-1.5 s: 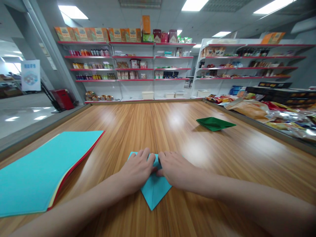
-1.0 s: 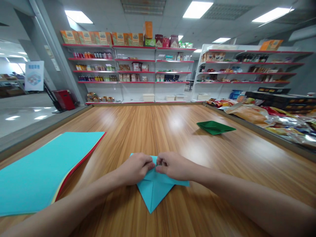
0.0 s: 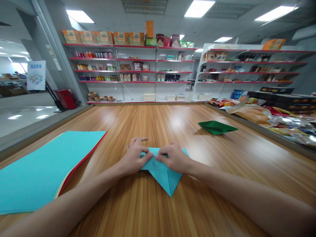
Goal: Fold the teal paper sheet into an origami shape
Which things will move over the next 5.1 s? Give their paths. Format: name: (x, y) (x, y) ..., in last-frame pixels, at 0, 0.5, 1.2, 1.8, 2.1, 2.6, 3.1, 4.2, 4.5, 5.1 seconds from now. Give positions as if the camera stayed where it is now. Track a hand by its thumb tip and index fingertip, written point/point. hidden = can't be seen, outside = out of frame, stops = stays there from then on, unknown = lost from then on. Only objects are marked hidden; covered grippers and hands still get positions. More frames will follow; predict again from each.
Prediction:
folded teal paper: (164, 166) (161, 161) (162, 161) (165, 177) (169, 180) (171, 179) (164, 169) (160, 163) (157, 161) (160, 162)
left hand: (151, 153)/(149, 158) (155, 171)/(163, 156) (165, 177)/(165, 161) (168, 179)/(166, 177) (171, 187)/(169, 178) (176, 191)/(173, 176) (164, 168)/(163, 158) (160, 148)/(160, 141) (159, 143)/(159, 136) (155, 151)/(159, 141)
right hand: (157, 156)/(161, 162) (161, 154)/(169, 136) (181, 153)/(179, 135) (163, 159)/(170, 136) (161, 158)/(171, 135) (160, 146)/(170, 130) (162, 160)/(167, 134) (161, 157)/(167, 133) (160, 155)/(166, 132) (160, 154)/(166, 130)

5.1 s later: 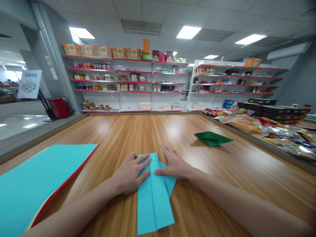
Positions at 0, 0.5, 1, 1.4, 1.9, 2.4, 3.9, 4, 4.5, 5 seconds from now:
folded teal paper: (155, 184) (151, 186) (152, 187) (150, 187) (146, 182) (149, 179) (155, 175) (155, 180) (145, 166) (143, 157)
left hand: (150, 171)/(154, 159) (149, 174)/(151, 160) (151, 174)/(153, 161) (149, 173)/(152, 159) (144, 169)/(145, 157) (152, 185)/(151, 161) (141, 161)/(141, 165) (147, 168)/(148, 170) (136, 158)/(138, 161) (136, 157)/(138, 157)
right hand: (155, 175)/(162, 145) (150, 194)/(155, 151) (155, 219)/(150, 159) outside/(144, 168) (153, 205)/(143, 174) (155, 190)/(153, 183) (159, 162)/(162, 167) (157, 164)/(161, 170) (159, 161)/(161, 163) (158, 160)/(159, 164)

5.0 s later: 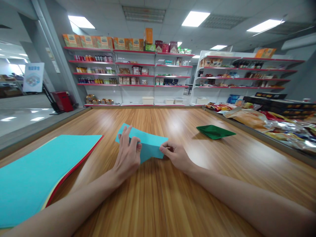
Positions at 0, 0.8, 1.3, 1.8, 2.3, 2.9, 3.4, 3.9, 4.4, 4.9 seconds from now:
folded teal paper: (146, 144) (146, 133) (148, 156) (155, 178) (159, 186) (159, 189) stops
left hand: (139, 144)/(141, 145) (144, 144)/(136, 136) (139, 141)/(137, 140) (152, 164)/(151, 151) (156, 190)/(159, 158) (158, 185)/(160, 160) (157, 184)/(159, 160) unknown
right hand: (160, 147)/(162, 151) (162, 153)/(163, 155) (161, 155)/(157, 144) (158, 174)/(155, 173) (158, 178)/(164, 181) (160, 176)/(168, 180) (160, 169)/(168, 171) (159, 161)/(165, 162) (158, 169)/(164, 170) (158, 157)/(161, 158)

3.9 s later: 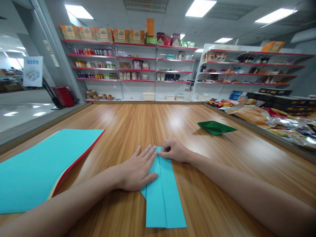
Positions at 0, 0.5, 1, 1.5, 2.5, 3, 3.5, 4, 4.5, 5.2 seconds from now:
right hand: (160, 154)/(166, 155) (159, 161)/(165, 162) (159, 150)/(162, 151) (160, 164)/(160, 166) (159, 158)/(166, 162) (159, 175)/(164, 178) (160, 164)/(170, 167) (160, 158)/(168, 162) (160, 150)/(165, 156) (162, 149)/(162, 153)

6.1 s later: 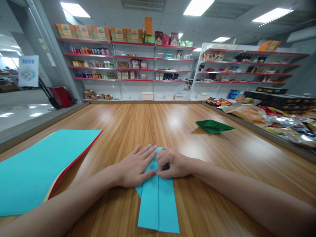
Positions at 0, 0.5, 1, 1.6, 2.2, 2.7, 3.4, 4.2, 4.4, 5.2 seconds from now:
folded teal paper: (157, 182) (156, 183) (155, 184) (153, 184) (149, 186) (149, 186) (156, 183) (156, 184) (155, 185) (151, 186)
right hand: (159, 173)/(164, 177) (158, 176)/(165, 179) (158, 180)/(165, 183) (158, 191)/(165, 192) (158, 222)/(164, 218) (160, 233)/(165, 229) (159, 156)/(159, 157) (160, 177)/(164, 179) (160, 183)/(164, 185) (161, 203)/(165, 206)

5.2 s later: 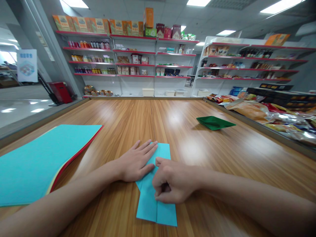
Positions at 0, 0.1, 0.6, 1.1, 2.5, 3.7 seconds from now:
folded teal paper: (151, 180) (150, 180) (148, 181) (148, 180) (151, 193) (157, 190)
right hand: (160, 197)/(165, 200) (160, 201)/(164, 204) (157, 218)/(163, 217) (150, 220)/(156, 215) (157, 205)/(156, 200) (163, 178)/(163, 177)

